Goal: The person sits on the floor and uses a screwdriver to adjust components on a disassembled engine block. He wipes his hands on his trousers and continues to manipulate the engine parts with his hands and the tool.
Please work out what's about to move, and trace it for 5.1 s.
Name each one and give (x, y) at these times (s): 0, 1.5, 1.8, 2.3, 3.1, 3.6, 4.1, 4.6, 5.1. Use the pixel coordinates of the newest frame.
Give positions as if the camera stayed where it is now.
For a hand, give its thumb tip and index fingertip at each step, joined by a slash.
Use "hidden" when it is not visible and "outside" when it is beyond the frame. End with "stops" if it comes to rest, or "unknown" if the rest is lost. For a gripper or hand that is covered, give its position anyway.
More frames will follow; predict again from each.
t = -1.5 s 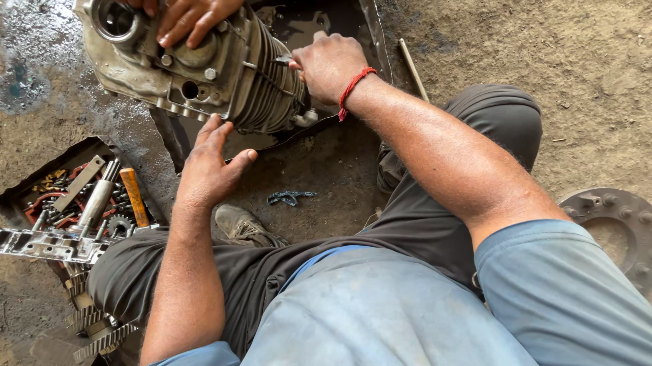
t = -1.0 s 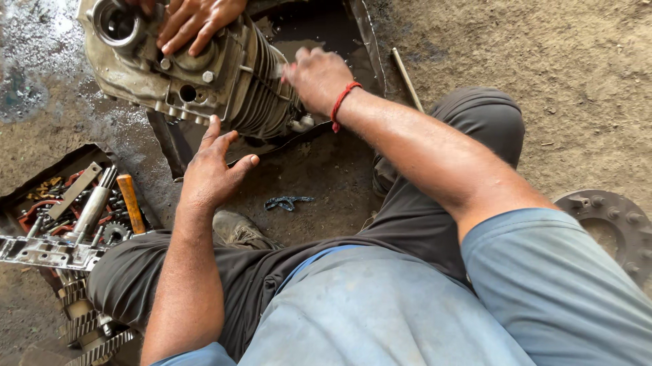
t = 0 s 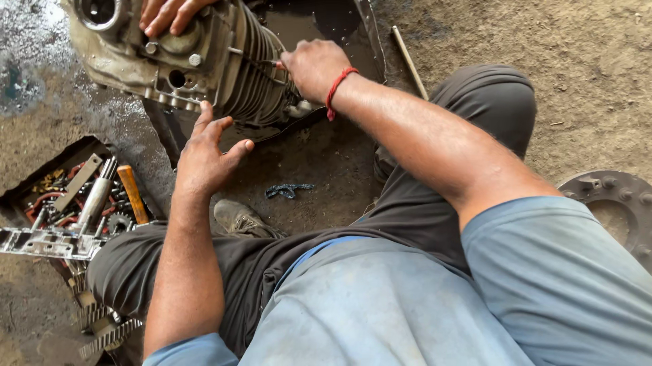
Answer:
red-handled long-nose pliers: (283, 66) hidden hidden hidden (297, 91) (308, 82) (279, 106) (279, 100) (278, 112)
left hand: (251, 145)/(229, 120) (259, 147)/(234, 120) (260, 150)/(235, 122) (256, 147)/(235, 119) (262, 152)/(242, 124) (252, 148)/(234, 125) (234, 154)/(225, 139) (246, 160)/(238, 137) (246, 167)/(251, 155)
right hand: (287, 66)/(295, 64) (308, 102)/(309, 102) (307, 98)/(310, 97) (292, 105)/(295, 106) (298, 99)/(295, 94) (319, 82)/(305, 76) (308, 95)/(283, 89) (306, 87)/(284, 82) (305, 98)/(282, 95)

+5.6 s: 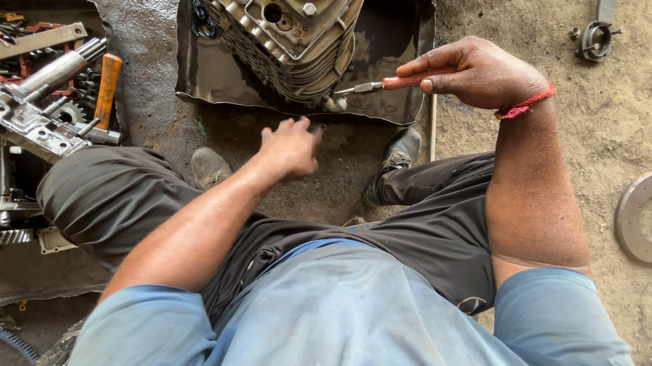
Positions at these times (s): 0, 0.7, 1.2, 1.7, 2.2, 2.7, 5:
red-handled long-nose pliers: (392, 82) (402, 71) (389, 77) (395, 79) (392, 77) (392, 78) (386, 112)
left hand: (303, 162)/(312, 132) (278, 105)/(272, 36) (284, 77)/(289, 52) (298, 88)/(294, 51) (243, 71)/(237, 33) (280, 57)/(276, 57) (392, 97)/(403, 83)
right hand: (421, 85)/(406, 70) (420, 78)/(413, 57) (409, 82)/(399, 63) (414, 86)/(403, 70) (411, 81)/(400, 64) (412, 84)/(403, 67) (383, 139)/(387, 118)

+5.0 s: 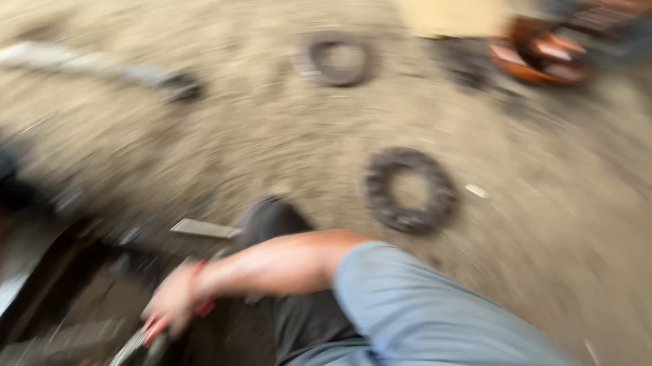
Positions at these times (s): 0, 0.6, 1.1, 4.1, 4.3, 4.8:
red-handled long-nose pliers: (149, 331) (124, 349) hidden outside outside outside
left hand: (103, 364)/(88, 355) outside (149, 265)/(144, 262) unknown
right hand: (178, 337)/(161, 325) (137, 359)/(112, 340) (131, 321)/(135, 313) outside outside (127, 351)/(82, 359)

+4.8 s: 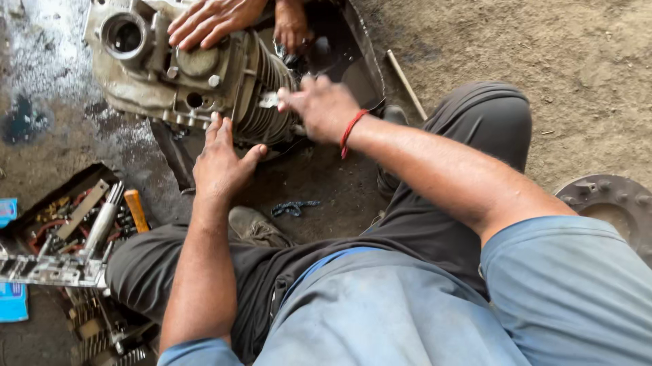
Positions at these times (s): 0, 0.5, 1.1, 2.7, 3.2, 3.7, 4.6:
red-handled long-nose pliers: (282, 102) (281, 104) (280, 108) (285, 86) stops
left hand: (261, 151)/(221, 120) (264, 151)/(223, 119) (263, 149)/(223, 117) (469, 340)/(501, 296) (277, 164)/(272, 124) (255, 141)/(217, 115) (260, 137)/(218, 105)
right hand: (307, 115)/(284, 90) (306, 111)/(282, 89) (306, 112)/(282, 91) (289, 97)/(277, 74) (295, 98)/(285, 76) (295, 97)/(285, 74) (299, 101)/(284, 81)

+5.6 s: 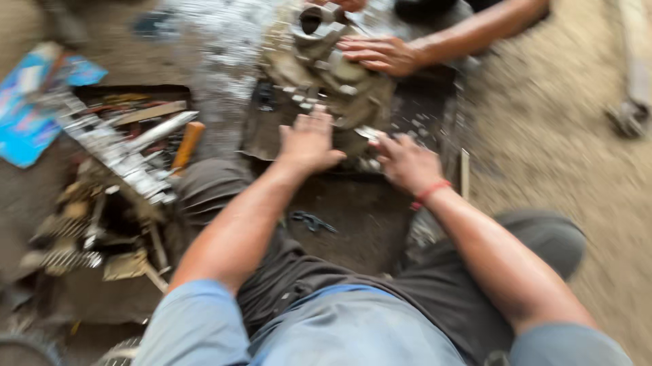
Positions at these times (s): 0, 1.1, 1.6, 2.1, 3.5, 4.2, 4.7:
red-handled long-nose pliers: (379, 141) (392, 130) (384, 133) (389, 128) (392, 132) (403, 133) (400, 119)
right hand: (385, 155)/(383, 135) (392, 146)/(394, 122) (389, 150)/(388, 125) (389, 151)/(388, 125) (390, 151)/(387, 129) (402, 149)/(404, 130) (404, 139)/(404, 115)

